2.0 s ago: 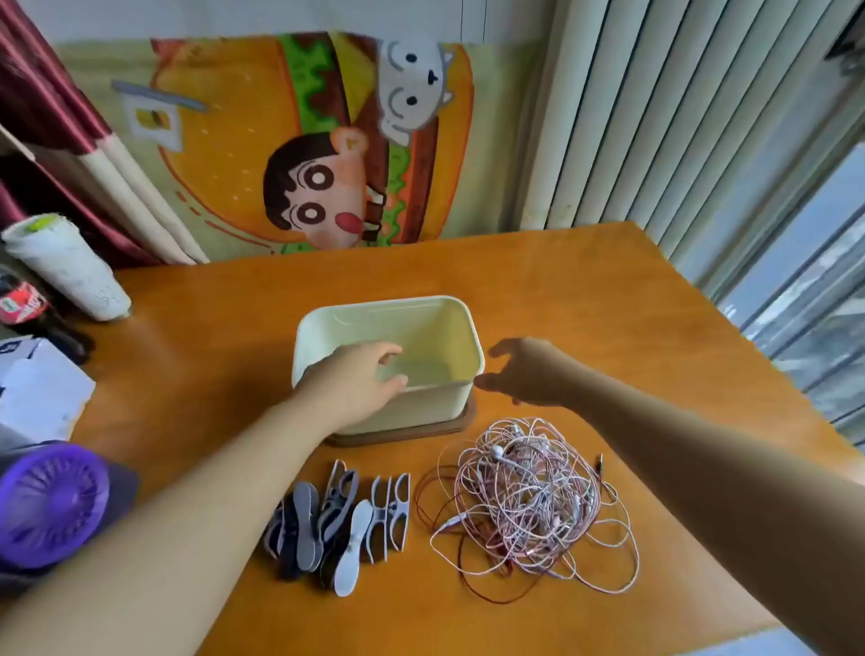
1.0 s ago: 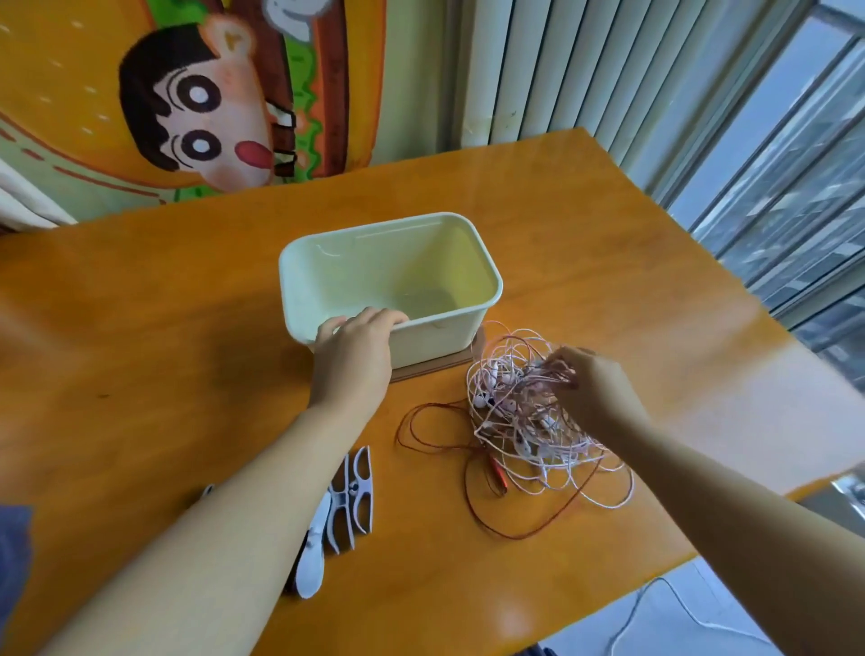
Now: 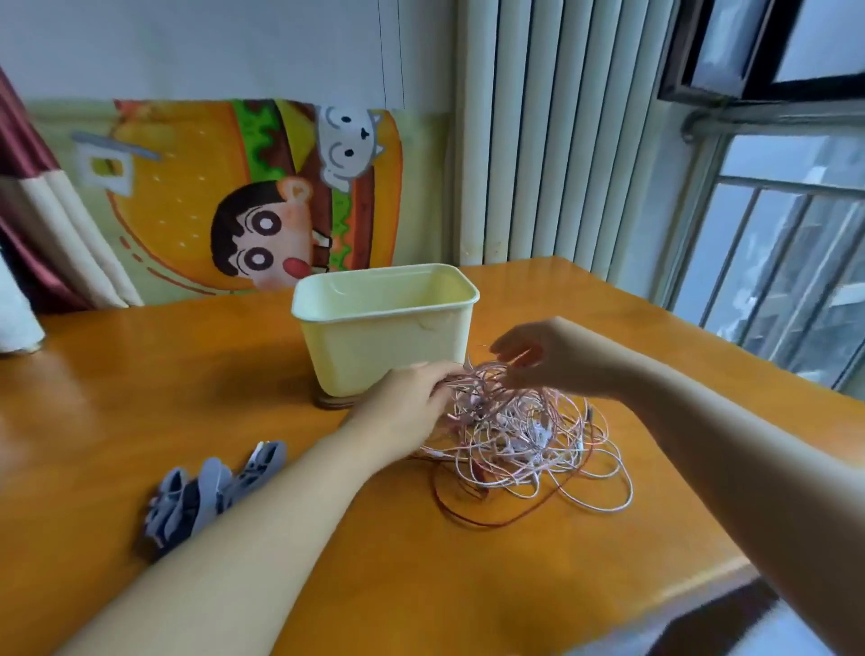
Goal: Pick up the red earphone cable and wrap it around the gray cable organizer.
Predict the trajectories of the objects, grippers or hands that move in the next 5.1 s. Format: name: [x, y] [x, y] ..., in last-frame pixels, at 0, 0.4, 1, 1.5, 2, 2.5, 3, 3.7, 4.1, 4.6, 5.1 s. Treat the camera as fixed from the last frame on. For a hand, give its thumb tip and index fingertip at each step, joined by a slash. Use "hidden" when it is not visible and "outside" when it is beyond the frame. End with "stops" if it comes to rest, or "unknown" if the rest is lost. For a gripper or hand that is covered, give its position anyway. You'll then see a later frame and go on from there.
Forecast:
red earphone cable: [484, 473] [499, 487] [494, 483] [487, 482] [478, 484] [565, 371] [516, 225] [458, 275] [472, 288] [535, 221] [516, 230]
tangle of white and pink earphones: [520, 433] [511, 437] [513, 436] [491, 425] [492, 407] [485, 420] [492, 427] stops
left hand: [450, 383]/[469, 363] [416, 437]/[428, 409] [513, 443]/[522, 390] [449, 362]/[466, 355] [446, 331]/[463, 318] [430, 336]/[447, 324] [501, 305]/[520, 303] [505, 134]/[541, 147] [506, 102]/[549, 98] [518, 336]/[525, 327] [440, 184]/[466, 198]
right hand: [502, 383]/[490, 348] [557, 390]/[544, 378] [603, 439]/[585, 437] [579, 461]/[565, 453] [500, 542]/[503, 533] [553, 313]/[572, 330] [624, 23]/[609, 9] [457, 302]/[456, 329] [434, 300]/[438, 326] [617, 136]/[615, 147] [537, 240]/[532, 277]

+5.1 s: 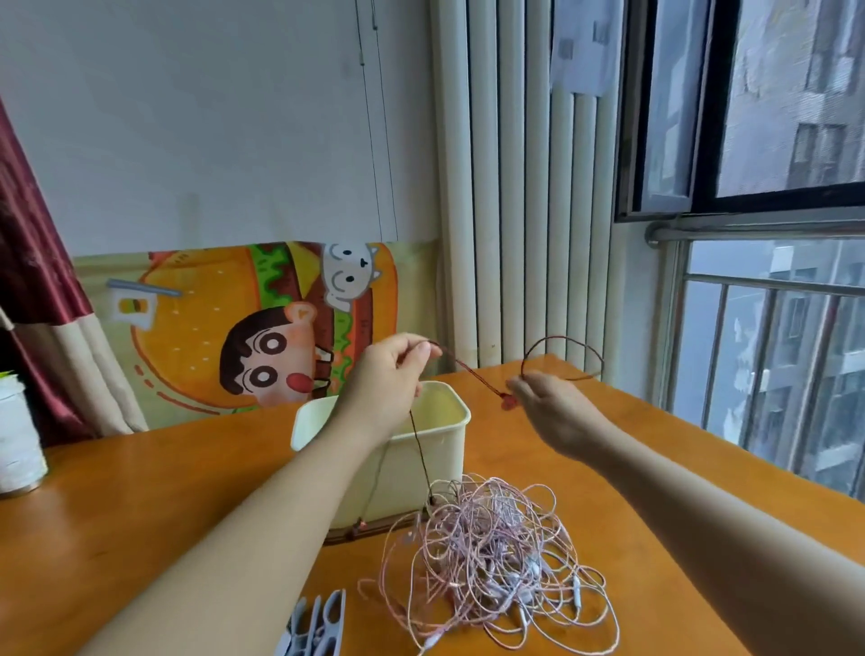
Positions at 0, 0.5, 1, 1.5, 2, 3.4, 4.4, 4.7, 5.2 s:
red earphone cable: [484, 381] [536, 330] [507, 377] [494, 402] [492, 408] [409, 536] [458, 477] [465, 497] [466, 490]
left hand: [420, 338]/[443, 350] [416, 399]/[423, 414] [405, 443]/[418, 472] [398, 422]/[403, 446] [444, 451]/[447, 491] [285, 410]/[307, 440] [324, 503]/[315, 513] [346, 564]/[318, 568] [340, 614]/[318, 620]
right hand: [510, 375]/[510, 406] [585, 296]/[603, 326] [524, 359]/[552, 383] [505, 388]/[529, 412] [502, 395]/[526, 419] [485, 489]/[497, 494] [399, 444]/[401, 450] [399, 436]/[395, 441] [402, 427]/[393, 428]

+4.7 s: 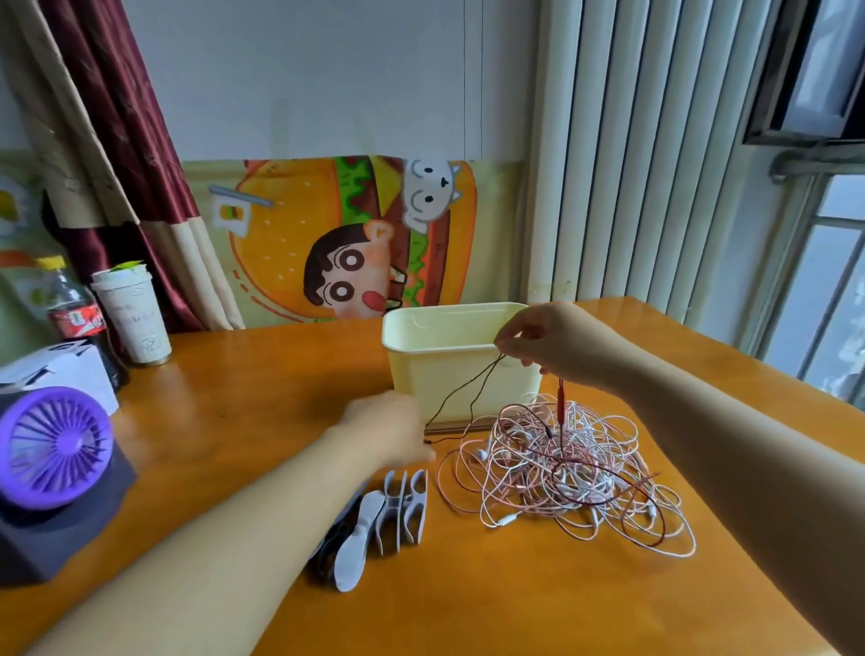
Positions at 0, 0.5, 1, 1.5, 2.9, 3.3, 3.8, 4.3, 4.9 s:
red earphone cable: [560, 399] [563, 391] [529, 347] [536, 336] [546, 327] [539, 350] [475, 367] [455, 358] [454, 341]
gray cable organizer: [415, 505] [424, 491] [419, 320] [477, 329] [508, 333] [502, 330] [455, 325] [430, 345] [442, 329]
left hand: [435, 446]/[409, 446] [428, 485]/[409, 486] [417, 304]/[434, 316] [485, 308]/[514, 302] [521, 328]/[538, 323] [493, 326]/[511, 328] [442, 317]/[455, 316] [423, 328]/[439, 326] [439, 318]/[447, 312]
right hand: [498, 335]/[492, 340] [503, 325]/[492, 327] [464, 286]/[456, 283] [505, 309]/[495, 305] [556, 309]/[554, 308] [554, 336]/[550, 330] [441, 337]/[456, 332] [447, 346]/[449, 338] [448, 327]/[446, 314]

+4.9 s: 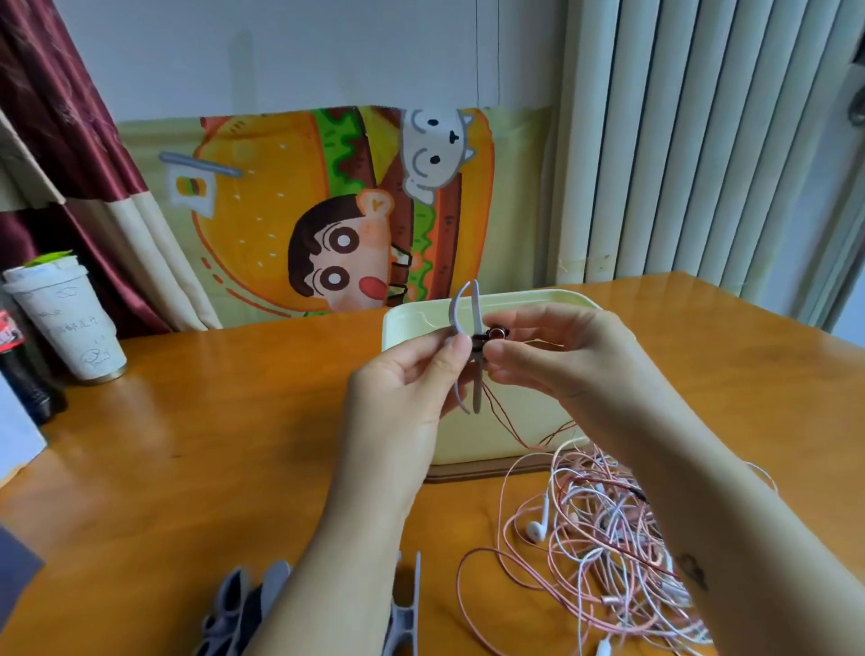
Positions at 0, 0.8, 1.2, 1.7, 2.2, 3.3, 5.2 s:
red earphone cable: [492, 372] [481, 378] [473, 369] [480, 371] [485, 363] [441, 350] [449, 341]
gray cable organizer: [468, 346] [459, 352] [452, 345] [451, 350] [456, 346] [422, 339] [430, 328]
left hand: [467, 337]/[477, 323] [462, 350]/[470, 328] [453, 343]/[461, 327] [463, 346]/[467, 331] [465, 341]/[469, 327] [423, 334]/[432, 327] [433, 325]/[435, 308]
right hand: [482, 350]/[476, 326] [479, 348]/[459, 336] [468, 363]/[456, 321] [470, 369]/[464, 340] [488, 327]/[471, 306] [443, 397]/[445, 423] [460, 381]/[442, 394]

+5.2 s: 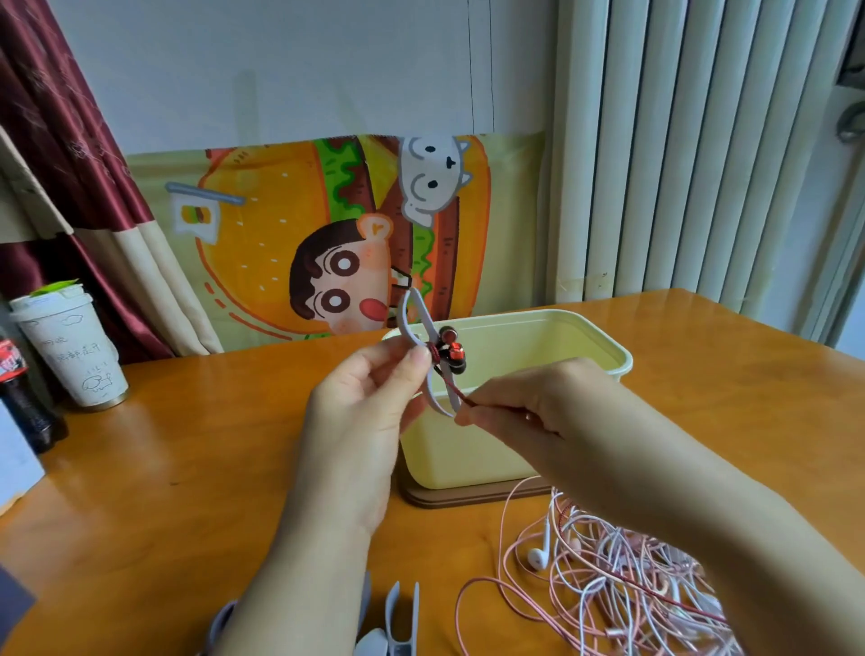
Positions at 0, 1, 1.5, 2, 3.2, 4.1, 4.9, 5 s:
red earphone cable: [449, 365] [556, 403] [437, 366] [516, 416] [444, 371] [522, 441] [460, 352] [444, 348]
gray cable organizer: [430, 352] [538, 392] [423, 362] [499, 411] [434, 375] [505, 432] [451, 347] [432, 345]
left hand: [433, 348]/[435, 331] [524, 402]/[543, 352] [414, 364]/[421, 346] [500, 409]/[500, 382] [427, 368]/[435, 364] [501, 431]/[512, 399] [436, 361]/[455, 340] [422, 356]/[432, 331]
right hand: [461, 406]/[443, 419] [520, 321]/[508, 361] [457, 413]/[440, 426] [527, 342]/[525, 358] [484, 397]/[467, 415] [528, 376]/[535, 375] [476, 374]/[468, 423] [475, 387]/[450, 415]

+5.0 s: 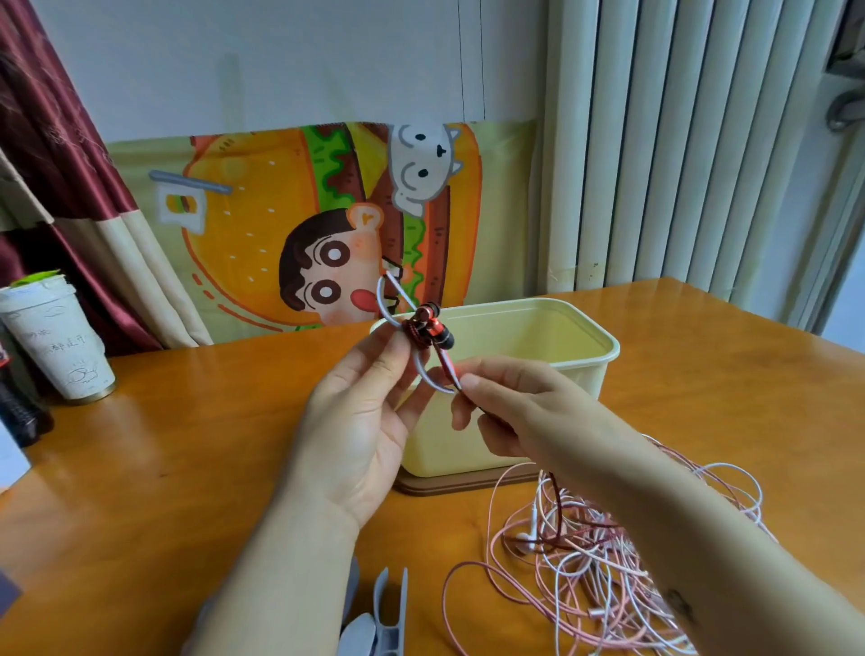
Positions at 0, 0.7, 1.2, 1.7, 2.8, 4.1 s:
red earphone cable: [428, 334] [493, 402] [533, 423] [418, 336] [541, 496] [388, 337]
gray cable organizer: [416, 331] [481, 388] [523, 409] [409, 338] [531, 482] [383, 338]
left hand: [406, 342]/[417, 317] [481, 383]/[488, 365] [514, 412]/[521, 381] [396, 335]/[412, 315] [531, 477]/[541, 450] [373, 343]/[393, 339]
right hand: [460, 373]/[435, 401] [497, 321]/[515, 360] [529, 301]/[535, 338] [450, 378]/[437, 394] [539, 299]/[560, 320] [430, 407]/[417, 432]

